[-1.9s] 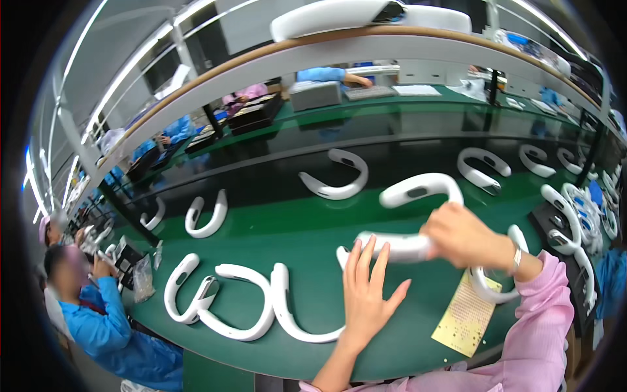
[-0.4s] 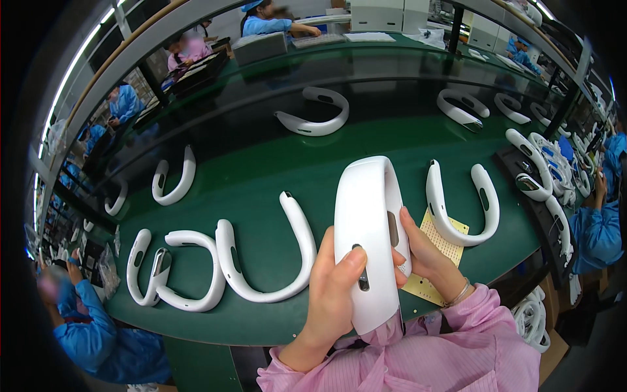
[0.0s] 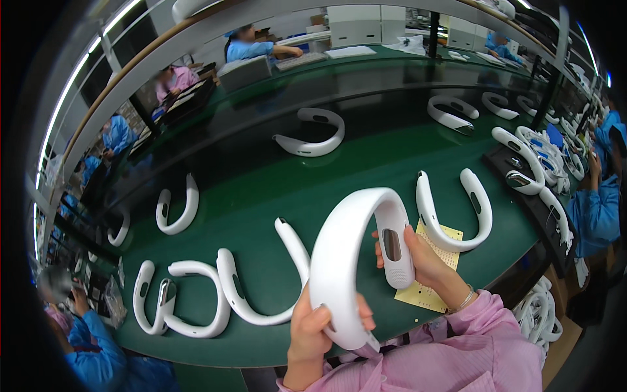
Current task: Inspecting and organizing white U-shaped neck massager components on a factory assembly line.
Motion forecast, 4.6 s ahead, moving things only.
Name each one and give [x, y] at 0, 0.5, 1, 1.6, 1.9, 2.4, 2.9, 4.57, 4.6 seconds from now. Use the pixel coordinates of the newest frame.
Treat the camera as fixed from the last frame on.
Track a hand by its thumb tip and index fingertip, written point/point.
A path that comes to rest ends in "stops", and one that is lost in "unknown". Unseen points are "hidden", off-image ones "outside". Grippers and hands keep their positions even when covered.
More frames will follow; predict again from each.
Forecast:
white U-shaped neck massager: [355, 211] [333, 223] [380, 235] [365, 304] [353, 299] [393, 136] stops
white U-shaped neck massager: [331, 143] [331, 143] [331, 143] [331, 143] [331, 143] [331, 143] [371, 115] [364, 228] [363, 228]
left hand: [322, 303]/[348, 275] [301, 266]/[306, 258] [301, 289]/[309, 252] [267, 245]/[307, 252] [262, 245]/[301, 242] [289, 253]/[297, 243] [310, 254]/[309, 243] [354, 272]/[367, 248] [355, 273]/[367, 249]
right hand: [407, 221]/[375, 236] [413, 273]/[385, 234] [420, 255]/[421, 218] [409, 190]/[394, 213] [389, 202]/[386, 215] [319, 170]/[321, 182] [377, 131]/[383, 122] [401, 230]/[383, 235] [401, 230]/[383, 235]

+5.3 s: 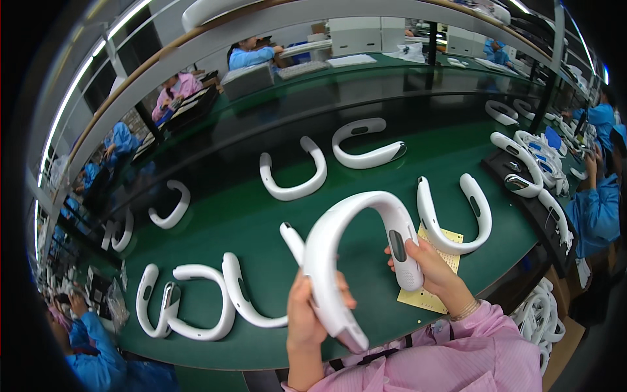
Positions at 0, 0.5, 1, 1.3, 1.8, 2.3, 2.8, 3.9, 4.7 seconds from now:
white U-shaped neck massager: [351, 208] [348, 234] [394, 228] [391, 250] [369, 294] [258, 240] [253, 240] [359, 155] [359, 155]
white U-shaped neck massager: [297, 191] [297, 191] [297, 191] [297, 191] [297, 191] [297, 191] [297, 191] [392, 166] [333, 203]
left hand: [304, 278]/[324, 256] [315, 261]/[311, 247] [327, 289]/[323, 254] [335, 311]/[300, 266] [256, 254]/[297, 255] [292, 264]/[285, 252] [274, 258]/[269, 244] [364, 266]/[345, 228] [294, 275]/[326, 260]
right hand: [406, 239]/[391, 237] [406, 290]/[383, 241] [414, 233]/[418, 203] [405, 230]/[413, 195] [380, 208]/[378, 210] [400, 190]/[354, 241] [363, 290]/[336, 278] [401, 255]/[386, 236] [402, 236]/[374, 248]

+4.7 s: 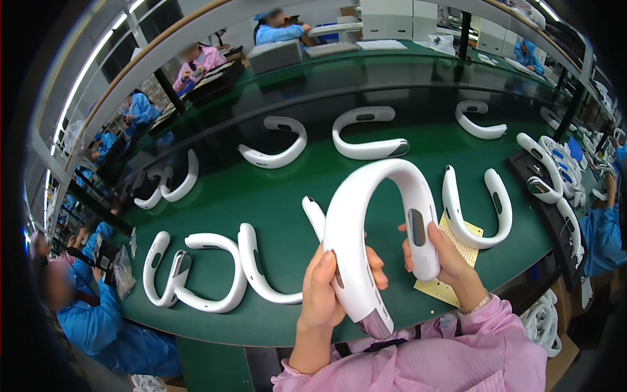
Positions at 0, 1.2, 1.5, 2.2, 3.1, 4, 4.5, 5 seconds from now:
white U-shaped neck massager: [372, 176] [386, 175] [367, 214] [415, 225] [359, 237] [318, 159] stops
white U-shaped neck massager: [288, 156] [288, 156] [288, 156] [288, 156] [288, 156] [405, 123] [389, 201] [361, 193]
left hand: [325, 247]/[358, 235] [285, 247]/[308, 226] [334, 237]/[326, 223] [360, 293]/[336, 243] [268, 223]/[295, 210] [326, 237]/[315, 215] [323, 275]/[356, 255] [309, 253]/[345, 249]
right hand: [431, 221]/[401, 230] [439, 230]/[418, 224] [429, 283]/[407, 228] [448, 212]/[449, 175] [399, 159]/[395, 168] [394, 147]/[391, 126] [440, 218]/[434, 173] [438, 225]/[406, 227]

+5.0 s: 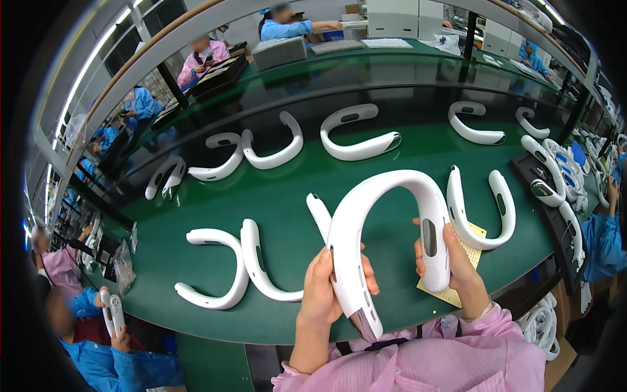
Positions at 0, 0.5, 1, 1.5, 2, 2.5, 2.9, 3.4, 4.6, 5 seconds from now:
white U-shaped neck massager: [377, 188] [365, 187] [292, 191] [255, 219] [291, 223] [305, 215] [298, 222] [291, 228] [331, 177] [339, 177]
left hand: [323, 247]/[358, 244] [326, 234]/[360, 228] [289, 230]/[313, 224] [271, 247]/[296, 234] [302, 258]/[327, 236] [303, 264]/[329, 239] [299, 271]/[326, 246] [299, 269]/[325, 245] [272, 240]/[298, 217] [288, 235]/[302, 225]
right hand: [447, 223]/[415, 224] [425, 225]/[417, 219] outside outside outside outside outside outside [390, 218]/[378, 215] [408, 226]/[383, 214]

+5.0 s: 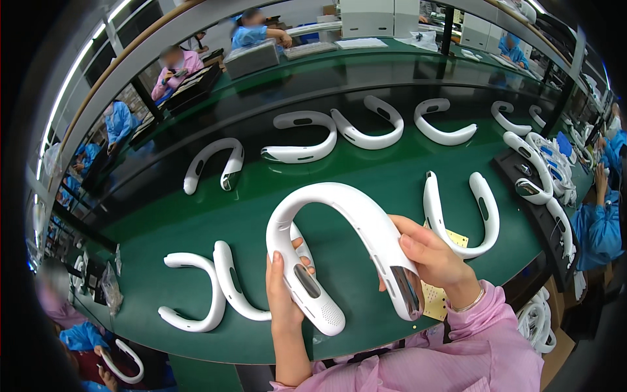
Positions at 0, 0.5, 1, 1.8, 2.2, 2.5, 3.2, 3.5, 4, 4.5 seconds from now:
white U-shaped neck massager: [323, 194] [356, 251] [330, 303] [221, 242] [246, 243] [237, 245] [215, 177] stops
white U-shaped neck massager: [323, 149] [323, 149] [323, 149] [323, 149] [323, 149] [323, 149] [323, 149] [323, 149] [323, 149] [394, 166]
white U-shaped neck massager: [221, 145] [221, 145] [221, 145] [221, 145] [221, 145] [221, 145] [272, 128] [286, 136] [265, 198] [270, 203]
left hand: [275, 253]/[289, 241] [325, 302]/[301, 254] [240, 253]/[271, 254] [208, 275]/[201, 271] [213, 269]/[210, 262] [212, 275]/[210, 263] [210, 267]/[205, 254] [237, 263]/[231, 249] [260, 264]/[257, 250] [255, 266]/[251, 254]
right hand: [400, 239]/[373, 227] [406, 245]/[409, 220] [360, 213]/[355, 221] [241, 204]/[235, 207] [300, 279]/[285, 262] [305, 280]/[291, 272] [285, 148]/[290, 131] [318, 164]/[323, 144] [368, 146]/[361, 129] [362, 232]/[358, 211]

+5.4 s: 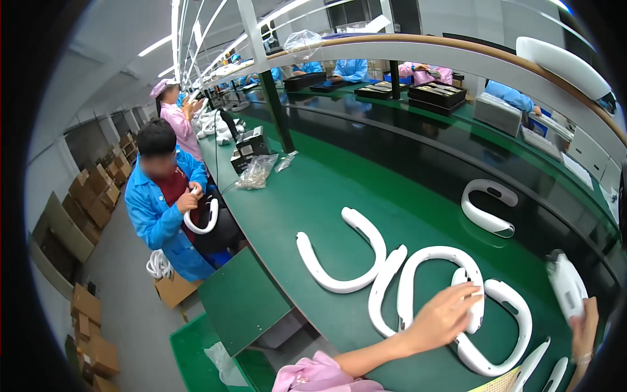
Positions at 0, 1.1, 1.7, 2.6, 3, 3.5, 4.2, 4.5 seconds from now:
white U-shaped neck massager: [571, 289] [470, 283] [471, 278] [478, 273] [468, 278] [490, 320] [434, 360] [431, 352]
left hand: [470, 319]/[480, 294] [410, 328]/[442, 324] [437, 312]/[462, 305] [394, 290]/[415, 280] [416, 285]/[425, 278] [419, 316]/[444, 311] [428, 279]/[441, 295] [422, 270]/[441, 283]
right hand: [577, 319]/[582, 306] [492, 350]/[459, 349] [490, 338]/[456, 345] [491, 354]/[473, 346] [486, 375]/[481, 346] [498, 355]/[526, 330] [530, 320]/[513, 313] [505, 322]/[507, 304]

